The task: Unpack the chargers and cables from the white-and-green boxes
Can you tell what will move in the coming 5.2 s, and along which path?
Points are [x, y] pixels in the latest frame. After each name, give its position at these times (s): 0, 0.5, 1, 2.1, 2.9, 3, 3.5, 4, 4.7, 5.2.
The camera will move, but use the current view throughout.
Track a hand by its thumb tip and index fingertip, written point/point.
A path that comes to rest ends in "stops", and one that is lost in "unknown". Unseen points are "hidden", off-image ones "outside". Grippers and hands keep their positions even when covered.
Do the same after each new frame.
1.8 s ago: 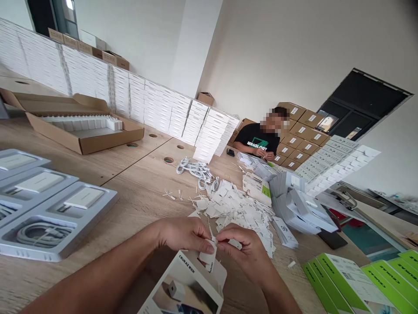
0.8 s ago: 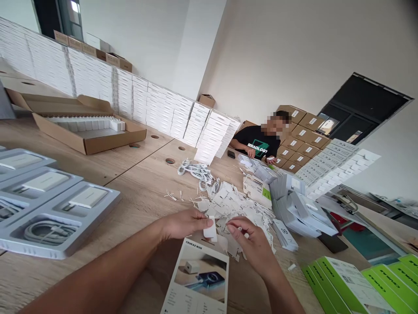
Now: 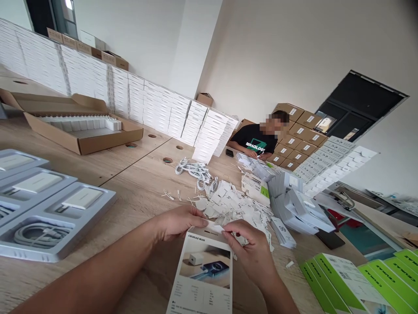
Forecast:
white-and-green charger box: [203, 275] [210, 276] [200, 272] [201, 269] [203, 263] [205, 258] [208, 239] [206, 245] [201, 241] [198, 241]
left hand: [212, 227]/[211, 228] [217, 225]/[214, 232] [215, 233]/[219, 223] [200, 233]/[212, 235] [201, 225]/[211, 212] [201, 222]/[208, 205] [211, 202]/[211, 188] [216, 213]/[212, 211] [210, 206]/[206, 203] [212, 203]/[210, 204]
right hand: [228, 233]/[224, 231] [226, 242]/[219, 245] [221, 237]/[218, 222] [220, 229]/[224, 227] [230, 218]/[227, 218] [231, 225]/[227, 215] [239, 214]/[236, 214] [236, 215]/[236, 219] [243, 209]/[238, 203] [235, 215]/[230, 215]

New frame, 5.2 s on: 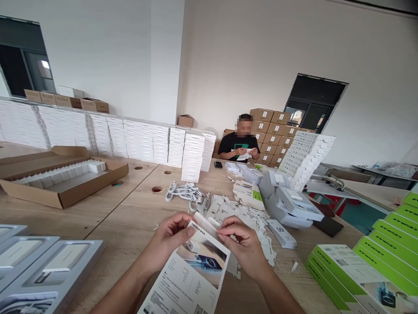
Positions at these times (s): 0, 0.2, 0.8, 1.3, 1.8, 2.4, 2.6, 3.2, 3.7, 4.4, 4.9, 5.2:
white-and-green charger box: [189, 272] [194, 276] [191, 278] [192, 276] [192, 281] [186, 273] [186, 271] [186, 264] [186, 275] [195, 287] [203, 283] [203, 288]
left hand: [196, 228]/[196, 228] [199, 235]/[199, 234] [200, 237]/[203, 224] [197, 231]/[197, 229] [198, 240]/[199, 236] [192, 227]/[192, 223] [194, 224]/[195, 223] [190, 218]/[190, 219] [195, 228]/[196, 228] [199, 243]/[201, 239] [200, 249]/[204, 245] [202, 250]/[206, 244]
right hand: [222, 233]/[218, 234] [226, 227]/[224, 230] [217, 245]/[219, 244] [218, 237]/[213, 236] [214, 241]/[214, 245] [217, 242]/[207, 231] [218, 243]/[208, 226] [221, 231]/[214, 223] [213, 243]/[211, 241] [216, 240]/[213, 244] [216, 243]/[212, 242] [217, 245]/[214, 246]

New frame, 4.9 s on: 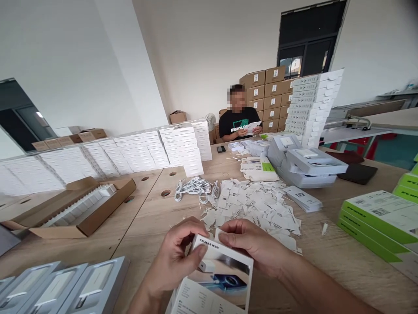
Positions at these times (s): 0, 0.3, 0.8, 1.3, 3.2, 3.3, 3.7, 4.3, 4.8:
white-and-green charger box: [214, 281] [215, 285] [214, 259] [181, 230] [164, 192] [167, 192] [178, 195] [188, 201] [202, 209]
small white leaflet: [302, 196] [302, 196] [302, 196] [302, 196] [302, 196] [302, 196] [293, 196] [266, 184] [229, 204]
left hand: [204, 246]/[208, 241] [206, 248]/[209, 240] [193, 219]/[193, 215] [169, 209]/[177, 212] [154, 209]/[157, 202] [155, 210]/[157, 202] [166, 210]/[166, 201] [175, 213]/[175, 209] [187, 217]/[188, 213]
right hand: [221, 236]/[220, 234] [222, 237]/[224, 237] [228, 215]/[218, 207] [233, 204]/[226, 201] unknown

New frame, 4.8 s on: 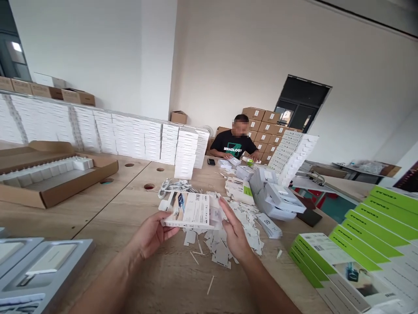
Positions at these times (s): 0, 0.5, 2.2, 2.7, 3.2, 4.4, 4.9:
white-and-green charger box: [189, 210] [201, 218] [196, 246] [191, 240] [204, 228] hidden hidden
white tray with charger and cable: [38, 273] [38, 273] [38, 273] [38, 273] [38, 273] [38, 273] outside
left hand: [174, 213]/[175, 210] [184, 217]/[172, 195] [187, 292]/[198, 223] [188, 280]/[193, 220] [196, 261]/[190, 196] unknown

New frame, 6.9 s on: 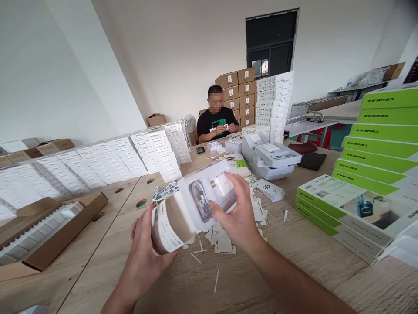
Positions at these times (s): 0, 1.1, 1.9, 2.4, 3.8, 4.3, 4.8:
white-and-green charger box: [170, 220] [179, 239] [175, 277] [172, 286] [164, 286] [177, 235] [172, 233]
left hand: [177, 241]/[152, 206] [177, 238]/[150, 208] [161, 236]/[168, 231] [167, 244]/[174, 237] [157, 237]/[164, 228] [154, 225]/[151, 222] [155, 224]/[161, 218]
right hand: [213, 202]/[226, 175] [194, 220]/[205, 192] [198, 213]/[195, 207] [195, 222]/[199, 230] [189, 235]/[176, 231] [189, 228]/[198, 200] [190, 269]/[176, 218]

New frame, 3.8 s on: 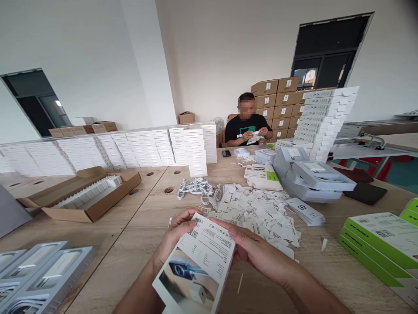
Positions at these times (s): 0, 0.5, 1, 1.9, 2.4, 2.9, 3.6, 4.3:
white-and-green charger box: [197, 265] [212, 225] [205, 222] [409, 269] [361, 262] stops
left hand: [197, 221]/[201, 215] [195, 210]/[189, 207] [193, 210]/[194, 206] [196, 214]/[196, 204] [197, 215]/[198, 204] [200, 218]/[199, 206] [204, 235]/[208, 236] [205, 239]/[209, 237]
right hand: [231, 228]/[214, 221] [225, 222]/[233, 199] [218, 260]/[213, 210] outside outside outside [285, 195]/[285, 199] [243, 189]/[244, 188]

